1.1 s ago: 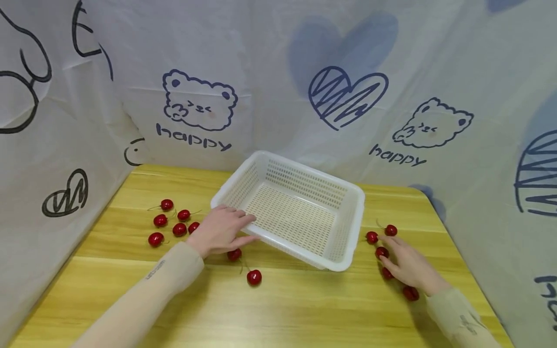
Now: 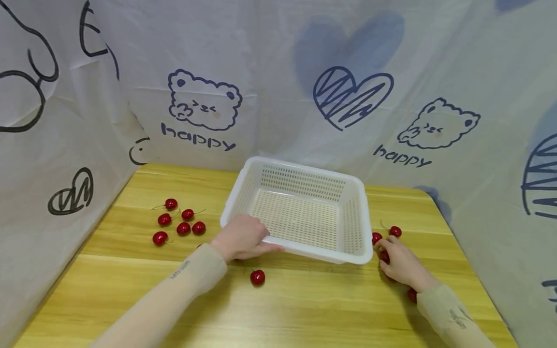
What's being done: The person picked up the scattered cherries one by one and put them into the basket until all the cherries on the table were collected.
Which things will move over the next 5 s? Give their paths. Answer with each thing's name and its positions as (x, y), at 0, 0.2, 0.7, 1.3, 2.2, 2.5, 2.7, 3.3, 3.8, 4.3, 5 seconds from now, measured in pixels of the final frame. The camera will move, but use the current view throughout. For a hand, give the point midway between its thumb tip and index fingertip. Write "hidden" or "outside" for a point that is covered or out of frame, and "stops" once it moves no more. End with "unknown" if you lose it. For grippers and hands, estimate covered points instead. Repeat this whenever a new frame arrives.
red cherry: (384, 255) (384, 255) (389, 241) (383, 206) (339, 196) (338, 202) (338, 204) (331, 229) stops
right hand: (370, 250) (370, 250) (373, 236) (369, 202) (328, 196) (328, 202) (328, 204) (329, 206) (338, 209) (365, 214) (393, 228)

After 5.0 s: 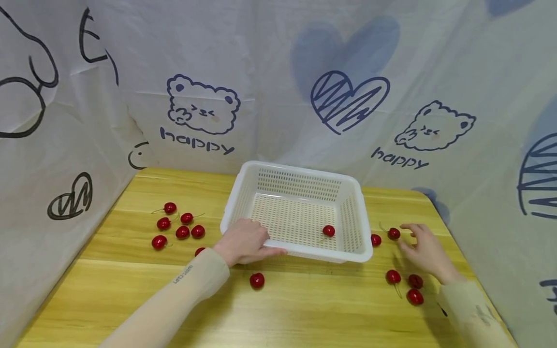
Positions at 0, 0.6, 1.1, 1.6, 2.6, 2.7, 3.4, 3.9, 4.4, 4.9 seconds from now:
red cherry: (393, 234) (393, 234) (393, 235) (392, 236) (394, 238) (395, 236) (393, 219) (372, 211) (350, 221) (345, 225)
right hand: (391, 230) (381, 227) (378, 231) (378, 233) (379, 236) (380, 235) (378, 215) (357, 209) (338, 219) (335, 225)

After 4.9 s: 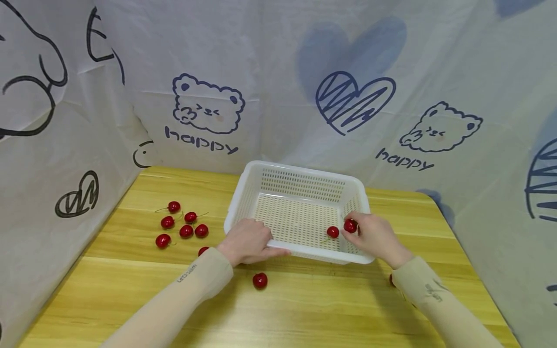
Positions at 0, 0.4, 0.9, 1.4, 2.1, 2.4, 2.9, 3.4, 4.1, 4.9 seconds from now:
red cherry: (350, 226) (348, 228) (321, 240) stops
red cherry: (419, 284) (419, 284) (419, 284) (419, 284) (419, 284) (419, 284) (419, 284) (419, 284) (410, 277) (400, 263)
right hand: (339, 226) (337, 226) (338, 227) (348, 223) (387, 241) (394, 253) (398, 266) (396, 275) (392, 270) (389, 258)

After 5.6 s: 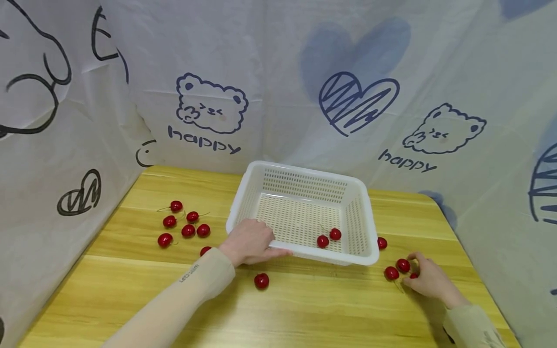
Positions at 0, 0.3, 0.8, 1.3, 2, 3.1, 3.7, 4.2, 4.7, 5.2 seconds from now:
red cherry: (414, 275) (415, 272) (419, 264) (421, 260) (409, 237) (357, 229) (331, 248) stops
right hand: (397, 264) (399, 263) (401, 261) (401, 258) (389, 235) (343, 228) (337, 234) (346, 233) (376, 232) (389, 247)

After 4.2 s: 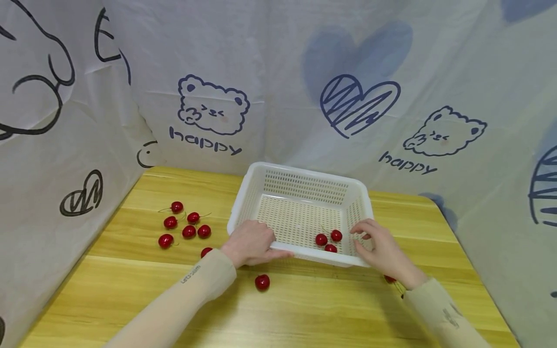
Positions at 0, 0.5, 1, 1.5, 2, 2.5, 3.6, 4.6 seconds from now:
red cherry: (390, 278) (390, 278) (390, 278) (390, 278) (390, 278) (392, 273) (393, 268) (398, 264)
red cherry: (401, 266) (401, 266) (401, 266) (401, 266) (401, 266) (398, 265) (395, 260) (391, 256)
right hand: (347, 235) (377, 234) (389, 249) (384, 259) (380, 261) (379, 260) (378, 259) (380, 253)

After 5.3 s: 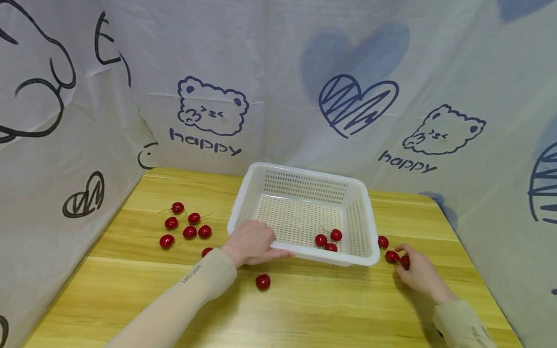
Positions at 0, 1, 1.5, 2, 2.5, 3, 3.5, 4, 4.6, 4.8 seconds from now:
red cherry: (405, 261) (413, 245) (400, 229) (376, 222) (354, 226) (349, 228) (341, 245) stops
right hand: (388, 254) (392, 239) (379, 227) (358, 220) (340, 224) (338, 227) (338, 227) (340, 229) (349, 229) (357, 231)

